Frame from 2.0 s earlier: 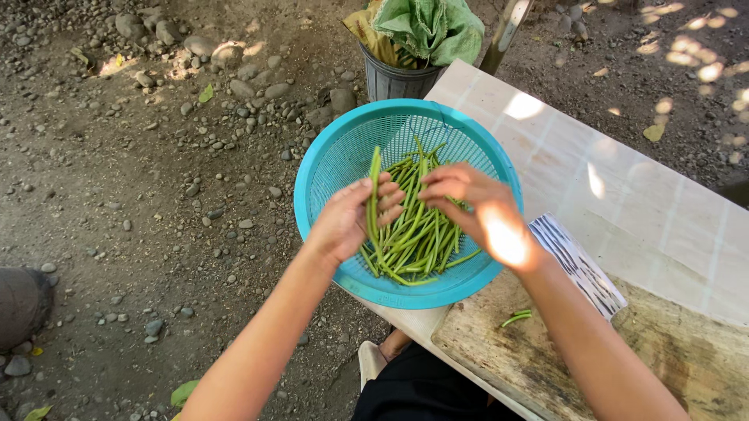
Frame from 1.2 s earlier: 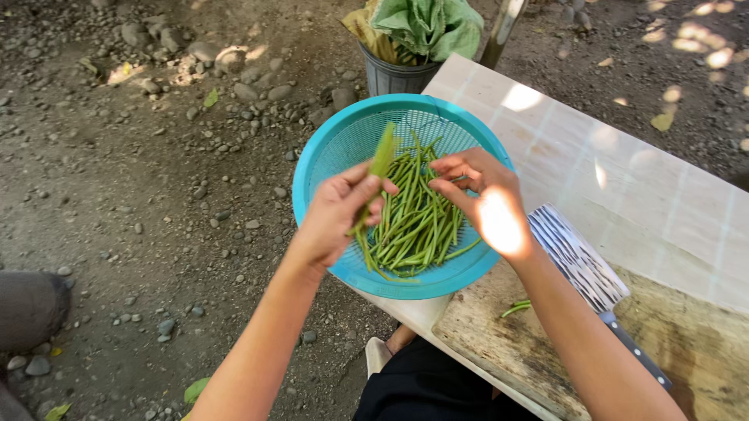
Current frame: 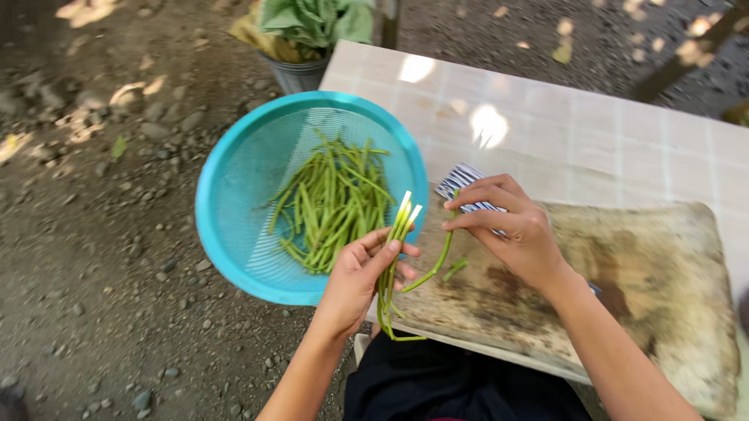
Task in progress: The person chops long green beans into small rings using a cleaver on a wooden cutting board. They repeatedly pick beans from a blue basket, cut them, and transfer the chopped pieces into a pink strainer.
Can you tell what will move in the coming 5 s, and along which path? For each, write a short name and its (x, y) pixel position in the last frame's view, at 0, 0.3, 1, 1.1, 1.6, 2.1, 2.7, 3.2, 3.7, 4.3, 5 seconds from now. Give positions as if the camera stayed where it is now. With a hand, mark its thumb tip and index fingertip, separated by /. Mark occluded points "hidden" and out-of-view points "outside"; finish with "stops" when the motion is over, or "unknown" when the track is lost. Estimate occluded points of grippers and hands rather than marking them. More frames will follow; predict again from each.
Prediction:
bunch of long green beans: (392, 257) (434, 268) (445, 288) (439, 289) (440, 286) (427, 297) (428, 296) (459, 294) (453, 279) (450, 272) (458, 259)
single green bean: (440, 257) (484, 310) (471, 186) (406, 183) hidden hidden hidden hidden hidden hidden hidden
curved green bean: hidden hidden hidden hidden (458, 277) (493, 215) hidden hidden hidden hidden hidden
left hand: (398, 244)/(412, 231) (445, 266)/(452, 255) (459, 273)/(467, 265) (455, 274)/(463, 265) (454, 272)/(465, 265) (436, 274)/(455, 268) (438, 280)/(454, 271) (462, 298)/(466, 297) (451, 278)/(455, 263) (440, 263)/(448, 242) (459, 267)/(458, 250)
right hand: (466, 230)/(451, 224) (518, 289)/(502, 279) (500, 212)/(494, 198) (464, 224)/(461, 183) (492, 270)/(486, 246) (559, 203)/(552, 200) (464, 245)/(459, 207) (485, 287)/(480, 272) (483, 278)/(480, 269) (474, 268)/(479, 259) (469, 267)/(476, 245)

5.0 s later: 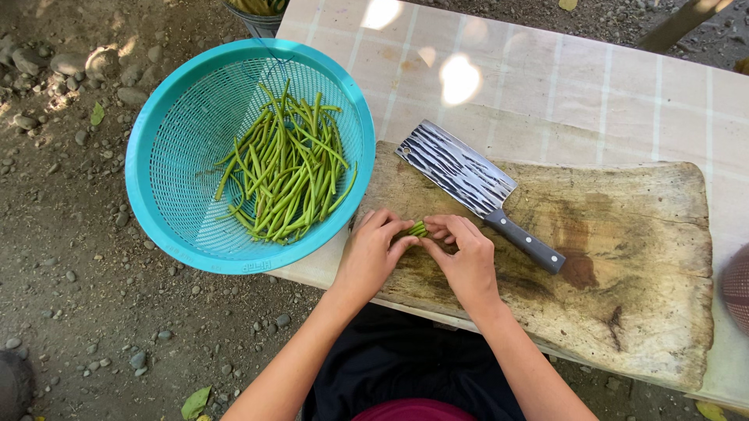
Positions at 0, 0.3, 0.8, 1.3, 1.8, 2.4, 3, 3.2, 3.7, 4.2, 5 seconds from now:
cleaver with patterned blade: (477, 191) (477, 191) (477, 191) (489, 236) (481, 237) (482, 230) (470, 230) (476, 231) (467, 227) stops
bunch of long green beans: (410, 234) (408, 237) (417, 239) (450, 236) (452, 237) (453, 234) (452, 234) stops
left hand: (411, 242)/(410, 224) (412, 248)/(410, 225) (422, 246)/(419, 227) (453, 243)/(451, 228) (449, 242)/(452, 224) (449, 240)/(452, 222) (447, 240)/(450, 225) (448, 241)/(449, 226) (447, 241)/(447, 227) (448, 243)/(445, 228) (450, 243)/(442, 224)
right hand: (422, 242)/(429, 218) (428, 237)/(438, 214) (494, 228)/(496, 195) (509, 276)/(511, 231) (497, 291)/(495, 227) (506, 288)/(503, 219) (493, 286)/(492, 220) (495, 287)/(495, 221) (490, 283)/(488, 219) (484, 282)/(484, 218) (483, 281)/(483, 216)

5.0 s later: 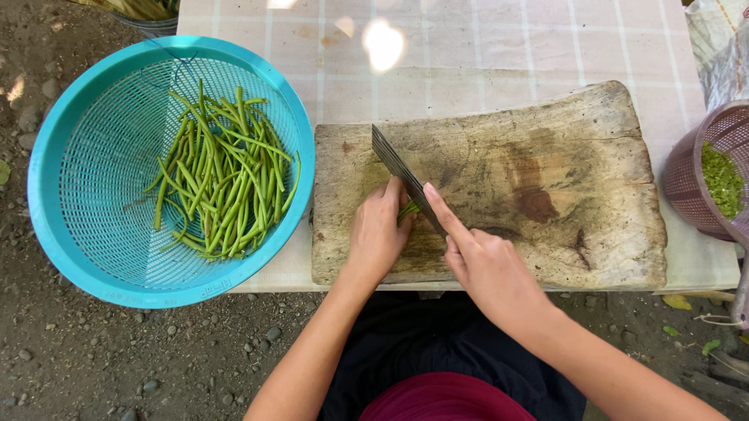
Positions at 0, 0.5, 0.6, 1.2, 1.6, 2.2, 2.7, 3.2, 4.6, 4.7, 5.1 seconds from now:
cleaver with patterned blade: (420, 198) (418, 196) (420, 199) (442, 191) (463, 190) (450, 187) (451, 188) (449, 190) (492, 188) (483, 190) (473, 192)
bunch of long green beans: (405, 212) (404, 211) (404, 214) (408, 214) (423, 207) (421, 210) (422, 208) (421, 208) (425, 209) (431, 205) (433, 206)
left hand: (410, 218)/(398, 199) (410, 219)/(397, 203) (411, 218)/(398, 204) (411, 221)/(408, 214) (426, 213)/(424, 206) (431, 211)/(421, 193) (431, 211)/(421, 194) (431, 212)/(420, 195) (436, 209)/(428, 194) (442, 207)/(435, 191) (446, 206)/(438, 189)
right hand: (449, 246)/(433, 182) (449, 248)/(433, 184) (447, 247)/(433, 183) (460, 238)/(456, 176) (480, 237)/(477, 171) (473, 239)/(464, 173) (473, 240)/(462, 172) (473, 242)/(461, 172) (502, 236)/(506, 171) (497, 238)/(502, 173) (491, 243)/(487, 168)

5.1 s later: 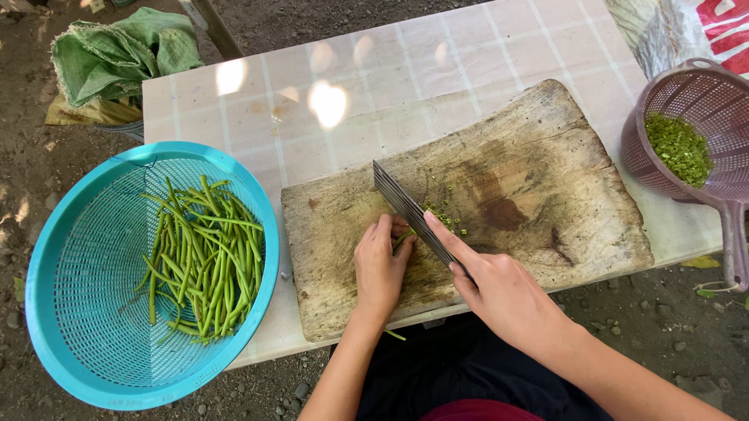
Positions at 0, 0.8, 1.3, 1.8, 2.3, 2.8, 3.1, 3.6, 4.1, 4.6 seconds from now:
cleaver with patterned blade: (424, 227) (414, 220) (411, 220) (403, 226) (408, 224) (405, 226) stops
bunch of long green beans: (399, 241) (390, 243) (389, 244) (388, 244) (391, 244) (390, 247) (390, 245) (389, 246) (387, 248) (384, 250)
left hand: (412, 238)/(400, 224) (399, 245)/(388, 234) (397, 245)/(388, 237) (395, 245)/(388, 236) (397, 245)/(392, 236) stops
right hand: (451, 271)/(430, 203) (444, 267)/(426, 206) (443, 265)/(417, 202) (434, 269)/(414, 210) (440, 267)/(417, 204) (434, 272)/(411, 211) (432, 274)/(410, 214) (436, 276)/(412, 209) (432, 273)/(411, 213) (440, 279)/(416, 212)

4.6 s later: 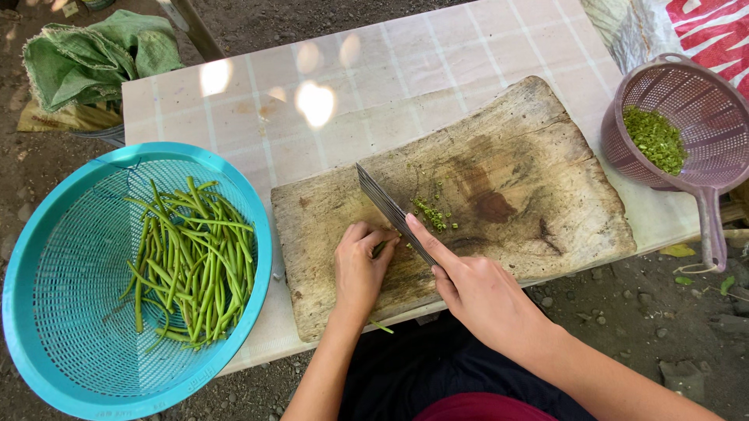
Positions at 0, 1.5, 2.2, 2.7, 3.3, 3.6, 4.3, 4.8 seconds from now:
cleaver with patterned blade: (405, 226) (401, 225) (476, 210) (486, 252) (551, 262) (568, 213) (507, 204) (482, 235)
bunch of long green beans: (380, 248) (381, 246) (347, 252) (345, 264) stops
left hand: (394, 244)/(393, 234) (395, 245)/(384, 240) (362, 247)/(356, 239) (473, 265)/(483, 214) (480, 242)/(490, 203) (437, 174)/(417, 134) (469, 203)/(440, 159) (470, 193)/(429, 156)
right hand: (438, 274)/(414, 208) (433, 273)/(411, 210) (494, 258)/(492, 197) (504, 295)/(518, 206) (568, 306)/(576, 213) (614, 256)/(603, 223) (539, 219)/(532, 186) (496, 260)/(505, 226)

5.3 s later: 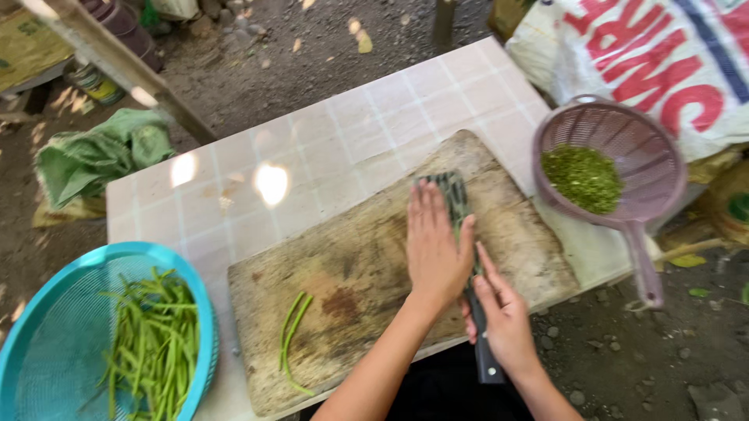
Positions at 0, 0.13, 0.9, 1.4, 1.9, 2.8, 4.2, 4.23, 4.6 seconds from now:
cleaver with patterned blade: (468, 257) (513, 236) (612, 183) (656, 180) (589, 187) (436, 254) (396, 257) stops
pile of chopped bean rings: (454, 228) (503, 199) hidden hidden hidden hidden hidden hidden hidden
left hand: (469, 219)/(429, 185) (525, 192)/(488, 153) (571, 130)/(552, 113) (607, 111)/(588, 79) (575, 77)/(543, 75) (363, 246)/(360, 226) (120, 406)/(126, 393) (102, 419)/(107, 405) outside
right hand: (477, 280)/(478, 248) (525, 258)/(530, 223) (656, 196)/(661, 164) (693, 201)/(706, 164) (615, 213)/(636, 174) (450, 300)/(445, 259) (256, 337)/(240, 310) (240, 345)/(221, 319) (146, 373)/(156, 374)

